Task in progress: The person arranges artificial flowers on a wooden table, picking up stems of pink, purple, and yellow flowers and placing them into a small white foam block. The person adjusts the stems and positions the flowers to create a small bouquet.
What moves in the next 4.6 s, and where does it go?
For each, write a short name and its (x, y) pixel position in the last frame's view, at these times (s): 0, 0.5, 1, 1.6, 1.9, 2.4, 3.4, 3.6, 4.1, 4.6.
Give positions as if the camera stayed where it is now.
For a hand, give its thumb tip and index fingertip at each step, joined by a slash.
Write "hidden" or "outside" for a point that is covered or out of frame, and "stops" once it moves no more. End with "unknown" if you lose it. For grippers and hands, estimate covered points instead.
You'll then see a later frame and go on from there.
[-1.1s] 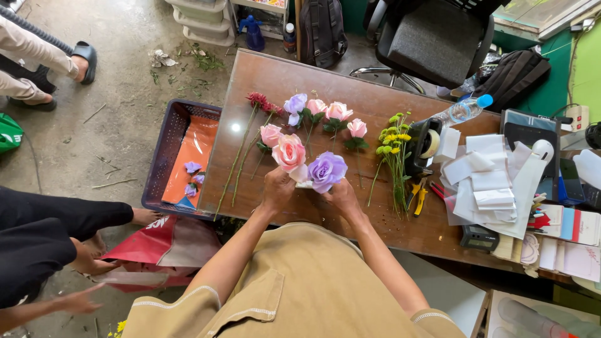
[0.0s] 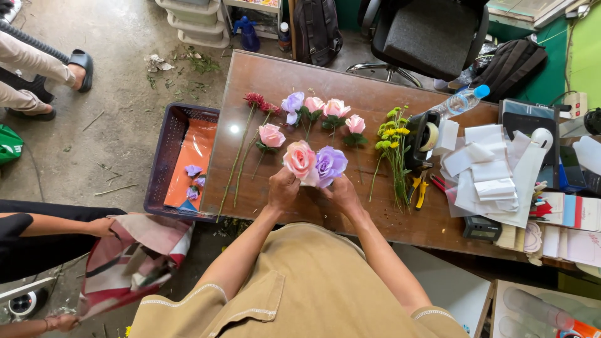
small pink rose with leaves: (355, 129) (355, 129) (355, 129) (355, 129) (355, 129) (355, 129) (355, 129) (355, 129) (377, 127) (394, 148)
left hand: (301, 173)/(298, 178) (301, 172)/(299, 177) (301, 170)/(295, 175) (307, 174)/(302, 174) (306, 175)/(304, 170) (304, 172)/(298, 176) (309, 173)/(301, 175) (309, 172)/(300, 173) (316, 179)/(304, 166) (305, 184)/(298, 178)
right hand: (317, 188)/(324, 179) (318, 187)/(323, 180) (319, 189)/(323, 182) (318, 188)/(325, 182) (317, 189)/(322, 182) (319, 187)/(322, 178) (331, 176)/(330, 167) (354, 166)/(361, 155) (360, 164)/(360, 164) (350, 168)/(350, 166)

